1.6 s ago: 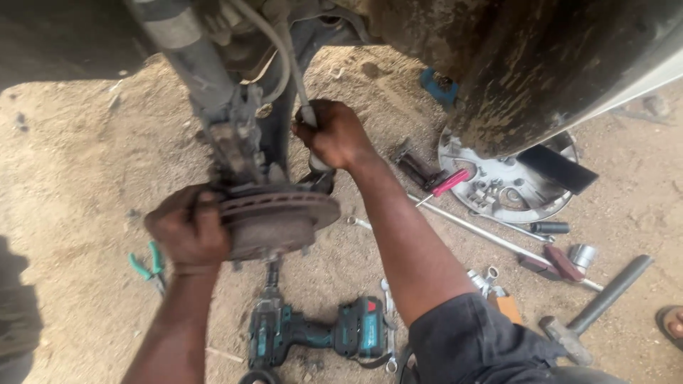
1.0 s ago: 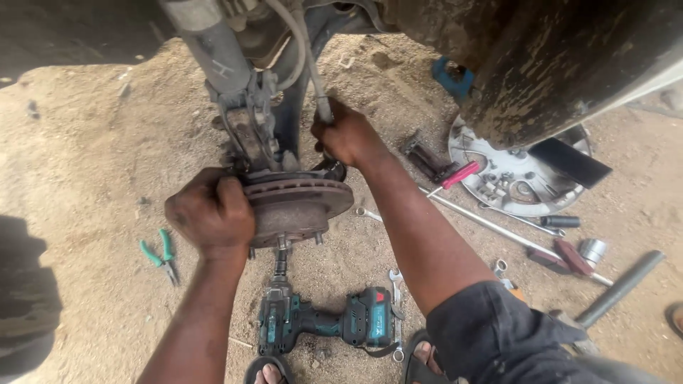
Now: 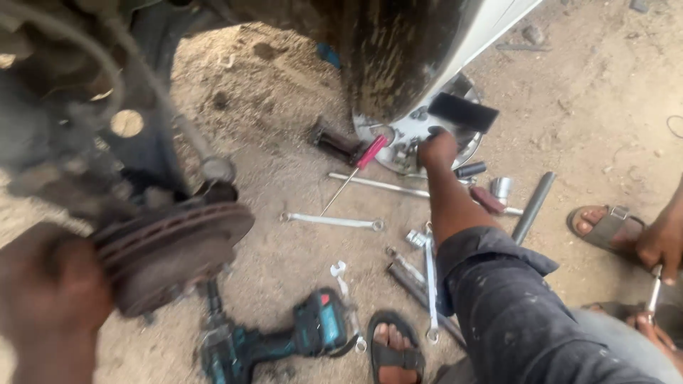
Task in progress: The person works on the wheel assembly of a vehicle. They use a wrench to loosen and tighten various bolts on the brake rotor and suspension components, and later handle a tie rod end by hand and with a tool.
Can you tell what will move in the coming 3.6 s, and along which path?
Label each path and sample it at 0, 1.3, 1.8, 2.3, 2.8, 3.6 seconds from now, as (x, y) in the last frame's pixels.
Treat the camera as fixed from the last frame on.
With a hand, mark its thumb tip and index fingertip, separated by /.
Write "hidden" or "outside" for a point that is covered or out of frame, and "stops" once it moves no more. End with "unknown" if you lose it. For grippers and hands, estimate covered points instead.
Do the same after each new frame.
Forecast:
left hand: (83, 240)/(90, 242) (74, 239)/(86, 242) (57, 242)/(72, 252) (59, 237)/(77, 247) (60, 237)/(77, 250) (68, 234)/(89, 240)
right hand: (419, 141)/(426, 132) (274, 166)/(266, 163) (227, 182)/(212, 166) (231, 175)/(218, 184) (232, 176)/(219, 178) (242, 175)/(217, 178)

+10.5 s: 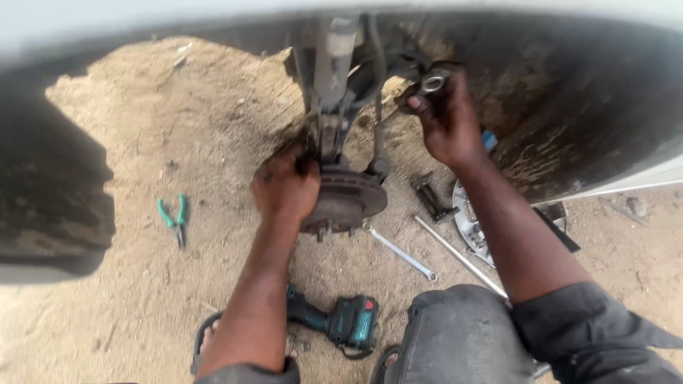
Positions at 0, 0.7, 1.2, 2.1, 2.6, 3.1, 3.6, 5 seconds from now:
brake rotor and hub assembly: (339, 201) (340, 200) (313, 192) stops
ring-ended metal wrench: (406, 105) (401, 112) (402, 124) (411, 121) (415, 119) (413, 118) hidden (428, 140)
left hand: (304, 161)/(311, 151) (311, 162)/(310, 154) (375, 169)/(366, 135) (389, 145)/(384, 124) (384, 136)/(372, 120) (395, 124)/(396, 117) (394, 124)/(394, 122) (404, 117)/(401, 118)
right hand: (414, 101)/(429, 83) (415, 95)/(421, 87) (403, 97)/(420, 100) (393, 54)/(423, 93) (424, 123)/(440, 122) (422, 95)/(445, 113) (436, 85)/(450, 100) (447, 105)/(458, 116)

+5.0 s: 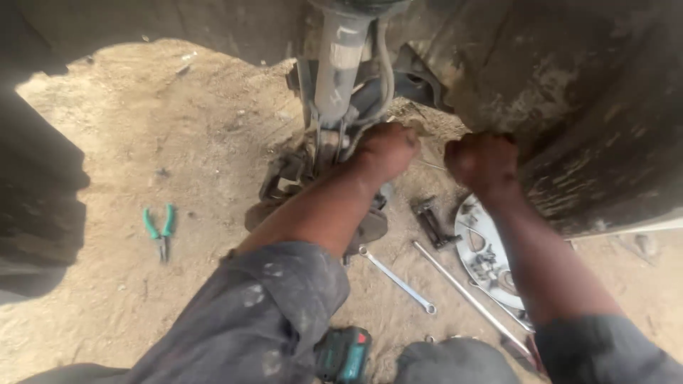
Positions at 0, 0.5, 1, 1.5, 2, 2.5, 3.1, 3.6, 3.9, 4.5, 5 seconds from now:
brake rotor and hub assembly: (318, 224) (318, 224) (334, 242) (328, 239) (326, 243) (327, 244) (331, 242) (330, 245) (330, 241) (324, 250) (326, 253)
tie rod end: (384, 190) (386, 192) (389, 194) (387, 194) (388, 191) (388, 194) (388, 194) (388, 194) (387, 194) (431, 168) (438, 181)
left hand: (410, 140)/(407, 140) (393, 168)/(397, 156) (342, 185)/(348, 173) (342, 185)/(347, 168) (344, 185)/(346, 166) (338, 182)/(342, 166) (338, 183)/(341, 165) (338, 183)/(344, 164) (337, 182)/(340, 168) (336, 187)/(341, 172) (364, 191)/(364, 171)
right hand: (458, 132)/(469, 142) (399, 190)/(387, 170) (390, 147)/(376, 155) (390, 154)/(370, 172) (396, 177)/(372, 190) (381, 210)/(362, 200) (387, 210)/(371, 199) (388, 204)/(361, 201) (407, 173)/(376, 180) (434, 144)/(413, 142) (450, 172)/(451, 155)

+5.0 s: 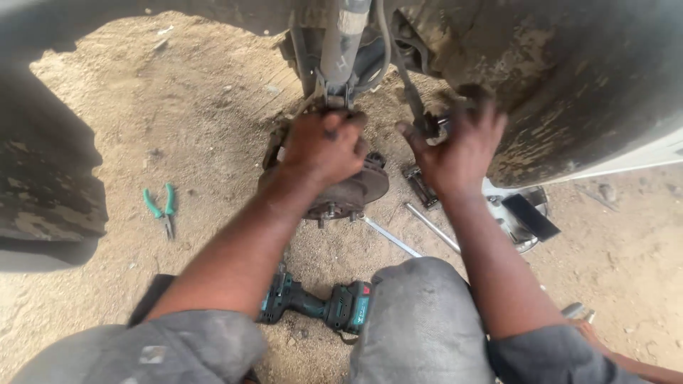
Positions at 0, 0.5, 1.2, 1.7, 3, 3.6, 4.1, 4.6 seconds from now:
tie rod end: (427, 123) (426, 126) (426, 128) (420, 128) (423, 132) (422, 134) (426, 135) (418, 137)
left hand: (360, 139)/(358, 121) (365, 140)/(358, 131) (362, 141)/(357, 130) (355, 139)/(349, 129) (356, 141)/(352, 131) (358, 142)/(352, 131) (360, 142)/(353, 132) (355, 145)/(348, 135)
right hand: (438, 112)/(437, 99) (423, 166)/(421, 132) (411, 182)/(410, 131) (409, 184)/(410, 144) (413, 185)/(424, 135) (414, 186)/(417, 142) (415, 178)/(398, 157) (452, 156)/(431, 166)

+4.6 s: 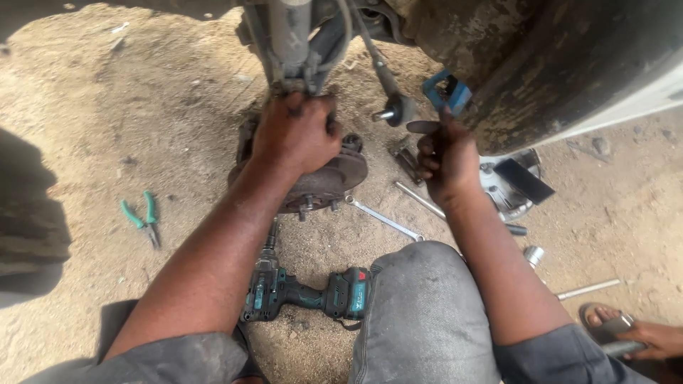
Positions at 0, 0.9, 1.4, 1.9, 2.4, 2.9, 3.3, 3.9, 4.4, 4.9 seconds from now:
brake rotor and hub assembly: (314, 179) (315, 178) (300, 167) stops
left hand: (331, 122)/(323, 112) (334, 120)/(327, 113) (371, 45)/(365, 70) (374, 52)/(380, 61) (380, 35)/(394, 62) (366, 40)/(378, 60) (380, 54)/(380, 58) (379, 24)/(383, 29) (373, 23)/(368, 38) (370, 20)/(364, 46)
right hand: (437, 124)/(415, 137) (472, 195)/(480, 189) (395, 93)/(384, 89) (451, 89)/(440, 83) (446, 76)/(438, 79) (441, 93)/(416, 103) (458, 79)/(432, 92) (449, 93)/(415, 110) (428, 102)/(392, 119) (428, 106)/(391, 115)

